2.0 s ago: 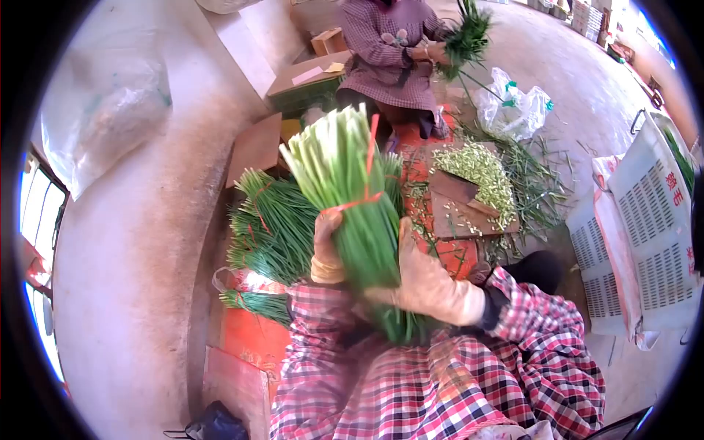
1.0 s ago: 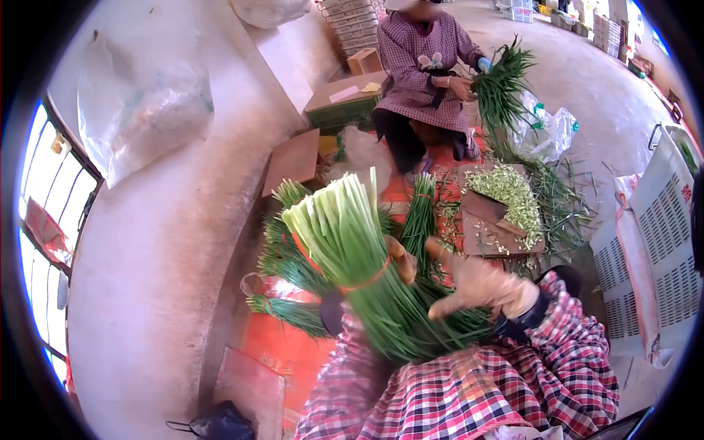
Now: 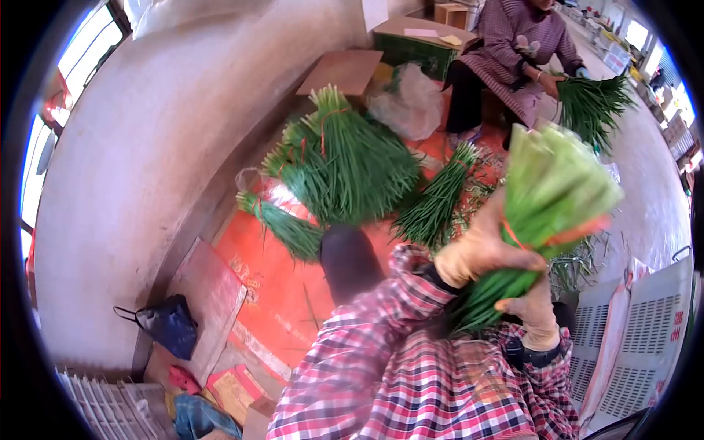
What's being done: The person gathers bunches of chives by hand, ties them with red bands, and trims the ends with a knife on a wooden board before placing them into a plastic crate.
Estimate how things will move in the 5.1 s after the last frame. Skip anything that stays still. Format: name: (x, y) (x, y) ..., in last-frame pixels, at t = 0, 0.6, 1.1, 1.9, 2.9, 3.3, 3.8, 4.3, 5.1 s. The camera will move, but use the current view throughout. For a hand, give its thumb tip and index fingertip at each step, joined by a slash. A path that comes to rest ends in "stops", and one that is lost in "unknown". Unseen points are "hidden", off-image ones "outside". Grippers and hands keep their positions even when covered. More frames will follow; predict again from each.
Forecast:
chive bunch with red band: (528, 231) (561, 307) (567, 276) (510, 175) (286, 237) (299, 215) stops
chive bunch with red band: (442, 196) (442, 196) (442, 196) (442, 196) (442, 196) (445, 199) (450, 184) (454, 210) (461, 217)
left hand: (540, 261)/(540, 188) (560, 340)/(591, 265) (557, 338)/(563, 251) (522, 271)/(504, 173) (271, 200)/(268, 202) (282, 264)/(286, 263) (333, 182)/(329, 177) (490, 230)/(494, 157) (514, 211)/(512, 193)
right hand: (498, 302)/(513, 254) (500, 324)/(515, 298) (512, 308)/(541, 277) (480, 308)/(494, 280) (470, 221)/(478, 223) (453, 153)/(478, 164) (454, 153)/(477, 146) (460, 227)/(479, 171) (526, 232)/(533, 222)

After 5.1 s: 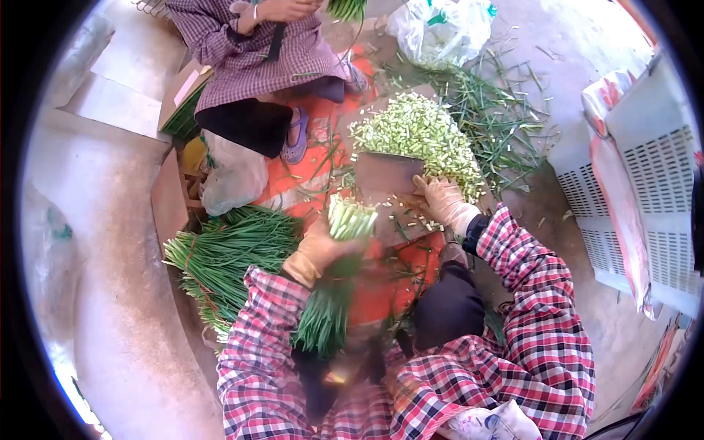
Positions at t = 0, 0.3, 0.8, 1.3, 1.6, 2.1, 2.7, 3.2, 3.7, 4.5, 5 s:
chive bunch with red band: (336, 264) (360, 259) (395, 239) (397, 238) (398, 236) (405, 239) (400, 252) (338, 271) (343, 314) (352, 358) (364, 331)
cleaver with wooden handle: (396, 176) (398, 174) (436, 200) (434, 214) (433, 212) (432, 216) (380, 181) (394, 175) stops
left hand: (362, 242)/(350, 207) (389, 225)/(366, 201) (415, 220)/(389, 214) (408, 221)/(390, 212) (409, 219)/(394, 213) (409, 221)/(397, 215) (415, 217)/(393, 200) (347, 262)/(311, 227) (336, 400)/(307, 329) (349, 421)/(340, 401) (356, 409)/(350, 392)
right hand: (419, 197)/(418, 175) (416, 198)/(413, 163) (468, 212)/(477, 211) (467, 228)/(471, 226) (466, 226)/(471, 224) (463, 222)/(470, 218) (405, 193)/(410, 189) (386, 219)/(388, 199) (325, 418)/(285, 330) (295, 425)/(259, 405) (209, 376)/(247, 354)

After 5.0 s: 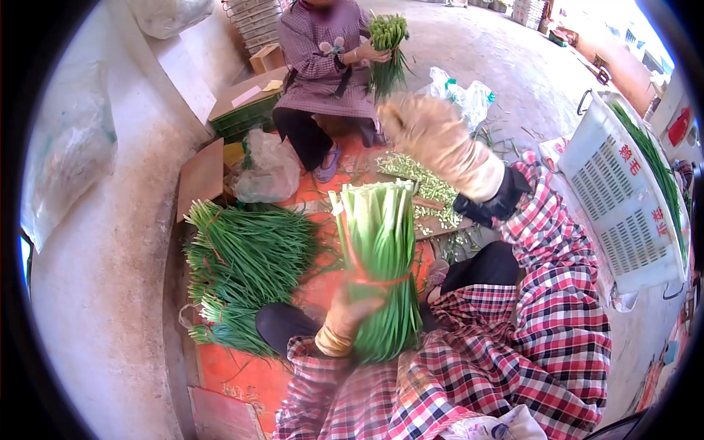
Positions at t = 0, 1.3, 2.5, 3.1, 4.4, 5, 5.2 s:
chive bunch with red band: (380, 273) (374, 259) (372, 272) (362, 272) (359, 272) (391, 228) (390, 232)
left hand: (381, 300)/(378, 282) (388, 283)/(367, 265) (383, 288)/(355, 270) (345, 292)/(352, 269) (340, 285)/(345, 266) (353, 254)/(355, 248) (322, 233)/(318, 213)
right hand: (381, 111)/(397, 115) (383, 219)/(394, 197) (353, 206)/(340, 197) (400, 97)/(405, 96) (414, 103)/(419, 94) (380, 233)/(382, 194) (378, 243)/(385, 194)

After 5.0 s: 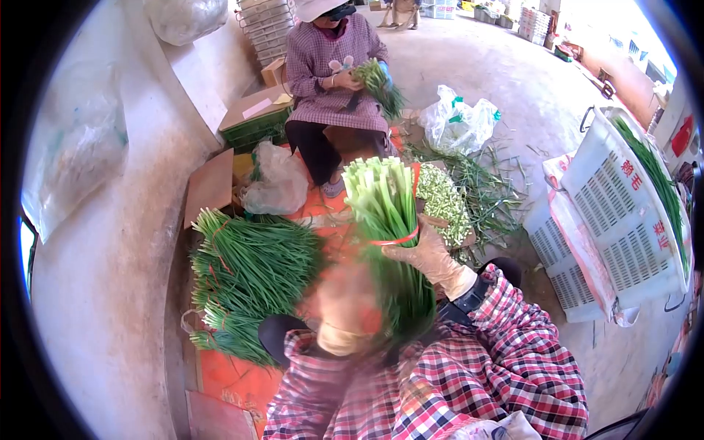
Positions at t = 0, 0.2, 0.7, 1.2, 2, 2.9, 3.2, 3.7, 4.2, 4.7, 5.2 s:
chive bunch with red band: (396, 244) (395, 248) (397, 248) (380, 219) (358, 365) (356, 362) (359, 358) (361, 370) (368, 369) (363, 377) (333, 357)
left hand: (359, 268)/(360, 263) (330, 247)/(326, 228) (306, 306)/(330, 318) (401, 209)/(376, 155) (371, 352)/(357, 326) (357, 369)/(342, 343) (359, 364)/(347, 338) (359, 388)/(349, 350) (385, 376)/(370, 349) (396, 374)/(371, 346) (351, 338)/(330, 320)
right hand: (385, 249)/(388, 211) (383, 258)/(391, 212) (384, 259)/(394, 209) (351, 258)/(372, 202) (384, 332)/(375, 316) (412, 275)/(409, 266) (380, 336)/(380, 328) (468, 212)/(472, 197) (382, 272)/(388, 268) (355, 327)/(356, 318) (395, 272)/(393, 259)

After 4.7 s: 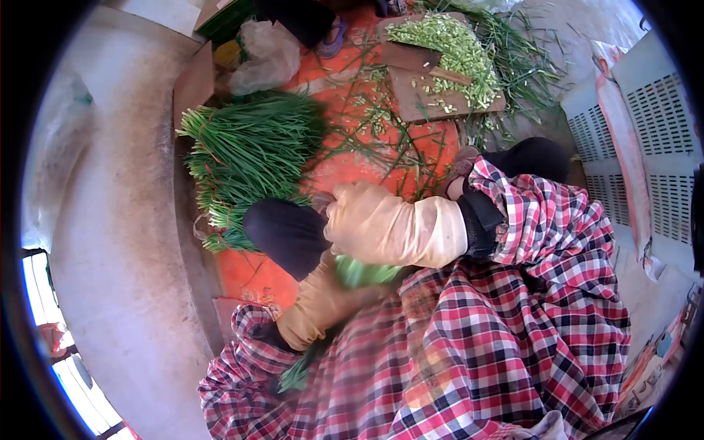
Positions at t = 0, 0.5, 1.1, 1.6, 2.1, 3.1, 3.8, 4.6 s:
chive bunch with red band: (352, 284) (311, 261) (340, 268) (322, 264) (301, 250) (316, 253) (334, 252) (321, 248)
left hand: (387, 289)/(360, 244) (327, 238)/(309, 210) (330, 253)/(356, 259) (319, 246)/(335, 236) (291, 217)/(311, 210) (304, 223)/(314, 204) (318, 226)/(348, 218) (295, 218)/(337, 206)
right hand: (347, 213)/(347, 201) (390, 138)/(390, 121) (350, 192)/(339, 181) (337, 161)/(318, 123) (311, 197)/(328, 202) (307, 200)/(298, 176) (354, 156)/(357, 124) (367, 278)/(384, 271)

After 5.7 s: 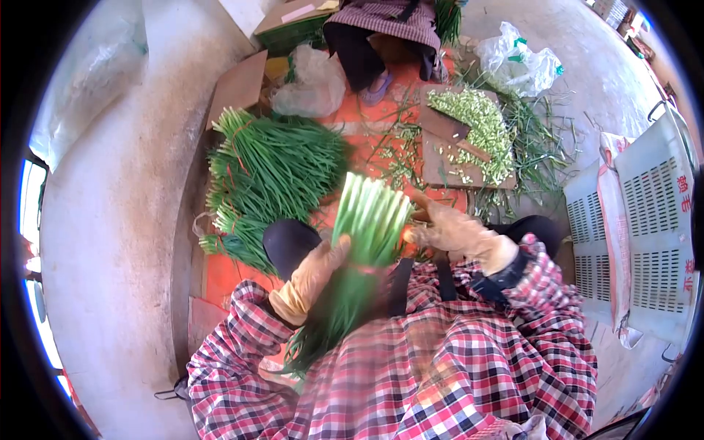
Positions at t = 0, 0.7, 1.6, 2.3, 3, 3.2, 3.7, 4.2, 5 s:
chive bunch with red band: (354, 264) (329, 114) (310, 180) (296, 200) (299, 209) (299, 208) (300, 210) (314, 216) (317, 214)
left hand: (348, 238)/(368, 235) (301, 84)/(308, 74) (231, 165)/(249, 148) (221, 238)/(233, 220) (216, 237)/(228, 221) (217, 235)/(227, 218) stops
right hand: (402, 245)/(400, 202) (419, 196)/(438, 110) (415, 192)/(411, 151) (391, 176)/(382, 159) (348, 201)/(366, 182) (340, 215)/(354, 200) (366, 181)/(372, 168) (390, 151)/(364, 113) (413, 263)/(416, 249)

